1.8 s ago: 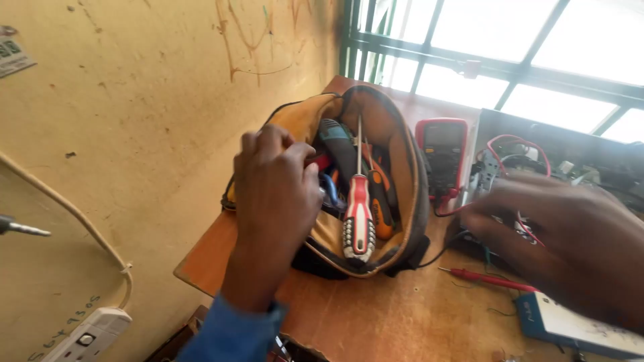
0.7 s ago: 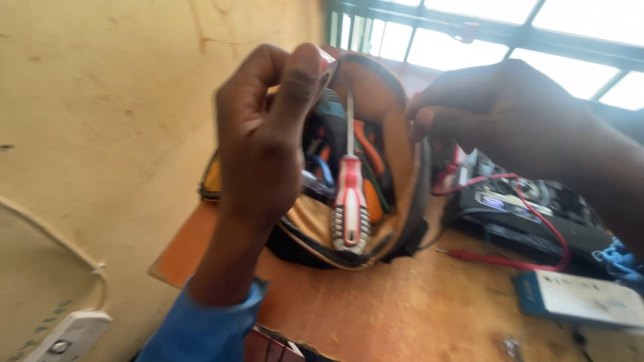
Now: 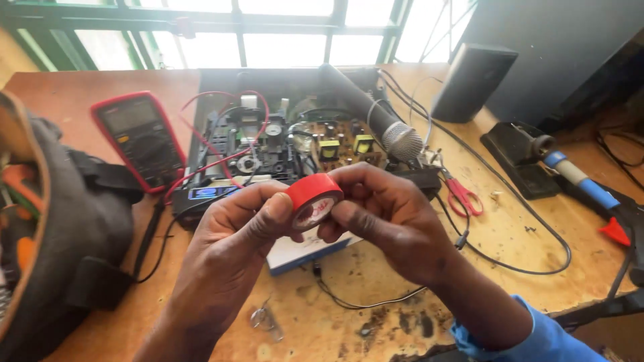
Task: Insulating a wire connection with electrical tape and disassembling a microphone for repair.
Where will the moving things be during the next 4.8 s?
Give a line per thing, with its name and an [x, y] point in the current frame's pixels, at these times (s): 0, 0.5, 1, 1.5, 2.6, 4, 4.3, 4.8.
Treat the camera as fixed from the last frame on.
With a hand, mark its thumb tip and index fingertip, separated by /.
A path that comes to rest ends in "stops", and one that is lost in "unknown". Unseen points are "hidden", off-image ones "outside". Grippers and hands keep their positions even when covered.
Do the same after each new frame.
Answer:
red electrical tape roll: [313, 201] [445, 209] [463, 234] [451, 235] [434, 216] [444, 238] [447, 243] [453, 247]
left hand: [281, 203]/[302, 209] [433, 219]/[451, 209] [460, 222]/[463, 215] [445, 205]/[457, 215] [443, 212]/[449, 192] [475, 267]/[454, 208] [472, 268]/[460, 214] [479, 275]/[467, 221]
right hand: [341, 211]/[322, 186] [458, 221]/[444, 194] [484, 252]/[474, 229] [475, 252]/[471, 225] [459, 226]/[455, 203] [459, 257]/[470, 257] [464, 270]/[472, 235] [470, 281]/[482, 246]

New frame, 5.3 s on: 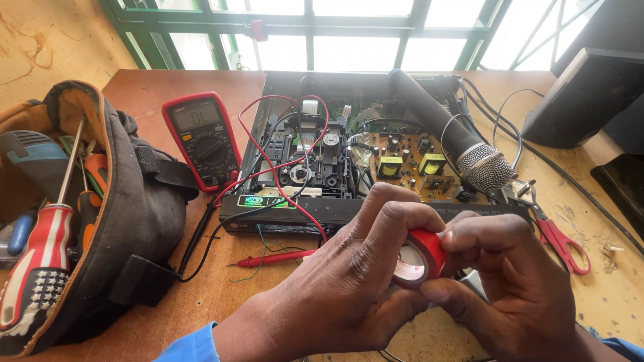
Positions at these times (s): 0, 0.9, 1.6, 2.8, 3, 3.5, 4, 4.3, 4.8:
red electrical tape roll: [419, 257] [414, 256] [424, 265] [420, 238] [435, 223] [428, 242] [417, 245] [429, 251] [425, 252]
red-handled scissors: [557, 239] [557, 239] [557, 239] hidden hidden [554, 240] [631, 249] [527, 275] [517, 277]
left hand: [447, 291]/[437, 230] [435, 288]/[433, 225] [437, 293]/[437, 233] [440, 248]/[432, 229] [459, 222]/[441, 225] [427, 215]/[434, 217] [425, 205]/[461, 201] [429, 214]/[469, 204] [427, 214]/[467, 203]
right hand: [437, 297]/[452, 243] [450, 286]/[456, 235] [460, 263]/[463, 272] [489, 226]/[471, 231] [516, 192]/[505, 185] [547, 254]/[562, 245] [624, 290]/[601, 229] [549, 318]/[514, 255] [539, 315]/[499, 261]

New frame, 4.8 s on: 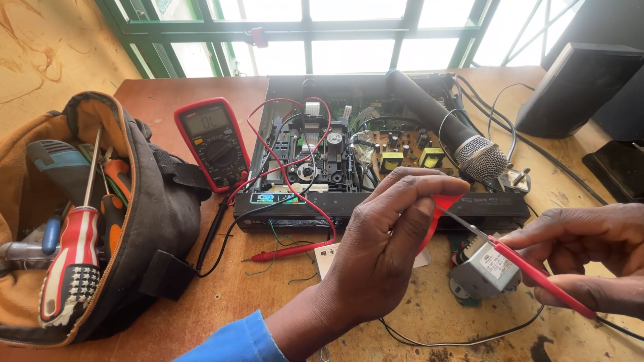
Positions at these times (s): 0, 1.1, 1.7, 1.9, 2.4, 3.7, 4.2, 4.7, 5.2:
red electrical tape roll: [427, 229] hidden [256, 281] stops
red-handled scissors: [513, 257] [464, 202] stops
cut piece of red tape: hidden hidden [399, 267] [406, 255] [399, 265] [456, 296] [438, 322] [439, 334] [443, 338]
thin cable with RCA plug: [383, 322] [383, 322] [383, 322] [383, 322] [369, 294] [421, 303] [426, 306] [440, 315] [453, 316]
left hand: [427, 197]/[463, 187] [289, 289]/[318, 260] outside/[377, 240] outside/[382, 248] [383, 314]/[360, 321] [413, 331]/[418, 330] [421, 337]/[424, 330] [424, 343]/[431, 343] [436, 346]/[441, 348]
right hand: [535, 292]/[496, 244] [473, 225]/[478, 218] [430, 277]/[403, 262] [411, 268]/[405, 280] [399, 294]/[398, 287] [458, 319]/[454, 322] [442, 332]/[436, 349] [440, 334]/outside [449, 331]/[481, 361]

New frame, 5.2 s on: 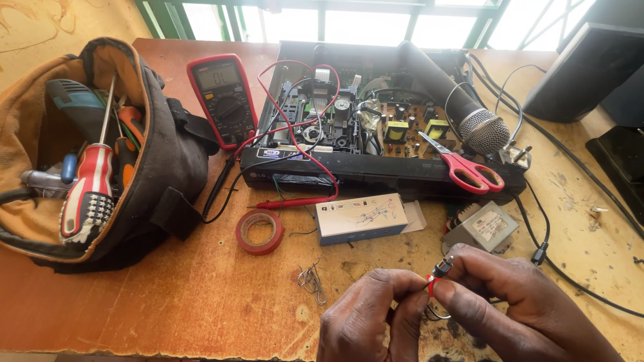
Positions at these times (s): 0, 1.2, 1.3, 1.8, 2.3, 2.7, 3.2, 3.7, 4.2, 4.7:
cut piece of red tape: [431, 287] [434, 285] [436, 286] [446, 295] [453, 290] [452, 291] [445, 293] [451, 293] [458, 293] [447, 303]
thin cable with RCA plug: [442, 268] [439, 261] [445, 264] [456, 271] [468, 272] [469, 277] [464, 281] [466, 283] [477, 285] [466, 290]
left hand: [423, 285]/[427, 290] [433, 290]/[433, 277] [437, 295]/[437, 280] [449, 306]/[445, 292] [462, 303]/[448, 325] [451, 295]/[427, 296] [445, 291]/[419, 323] [448, 291]/[434, 303] [447, 291]/[432, 305] [445, 305]/[404, 276]
right hand: [436, 285]/[464, 314] [445, 276]/[443, 289] [451, 282]/[434, 257] [457, 292]/[453, 254] [465, 284]/[464, 250] [464, 286]/[470, 257] [459, 286]/[464, 259] [461, 294]/[466, 261] [467, 301]/[475, 260] [467, 305]/[463, 274]

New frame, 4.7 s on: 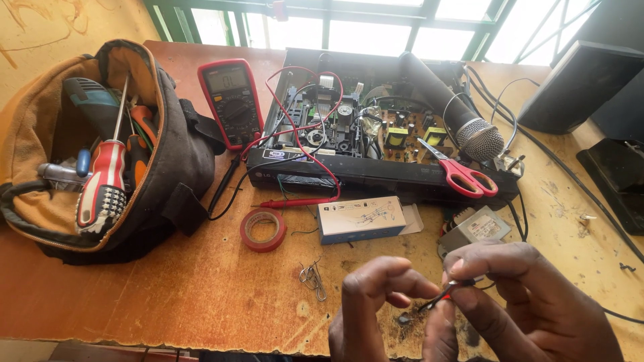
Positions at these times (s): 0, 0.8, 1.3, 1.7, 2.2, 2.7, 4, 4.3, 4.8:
cut piece of red tape: [445, 298] [433, 282] [425, 277] [420, 280] [417, 289] [425, 302] [424, 291] [424, 293] [424, 297]
thin cable with RCA plug: [463, 285] [462, 286] [447, 280] [440, 276] [428, 282] [438, 290] [431, 282] [433, 285] [434, 292]
left hand: [443, 298]/[405, 271] [437, 293]/[388, 242] [429, 283]/[383, 243] [429, 289]/[395, 262] [408, 288]/[390, 242] [407, 290]/[399, 291] [411, 289]/[419, 287] [421, 298]/[427, 294] [422, 299]/[416, 296]
right hand: [463, 301]/[459, 272] [459, 310]/[446, 274] [452, 299]/[438, 271] [440, 294]/[435, 270] [431, 291]/[426, 270] [440, 299]/[427, 280] [441, 299]/[432, 278] [445, 301]/[440, 281] [445, 312]/[446, 288]

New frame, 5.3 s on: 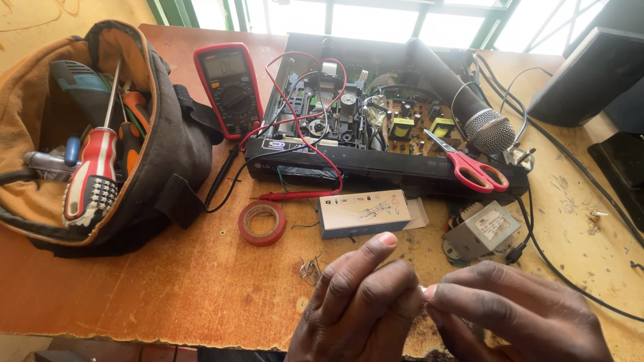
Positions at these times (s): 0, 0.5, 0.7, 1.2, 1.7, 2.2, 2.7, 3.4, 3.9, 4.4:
thin cable with RCA plug: [427, 292] [445, 304] [447, 304] [424, 292] [445, 297] [431, 297] [430, 282] [424, 284] [416, 284] [421, 275]
left hand: [414, 295]/[421, 289] [408, 290]/[418, 295] [411, 299]/[419, 294] [410, 289]/[416, 291] [410, 291]/[415, 297] [421, 301]/[417, 314] [428, 293]/[418, 274] [422, 285]/[419, 285] [408, 280]/[404, 290] [408, 275]/[406, 281]
right hand: [423, 305]/[423, 298] [429, 296]/[434, 297] [427, 297]/[433, 296] [422, 299]/[428, 295] [423, 301]/[433, 290] [437, 309]/[432, 294] [438, 298]/[434, 283] [432, 292]/[432, 289] [414, 291]/[423, 291] [415, 286]/[416, 270]

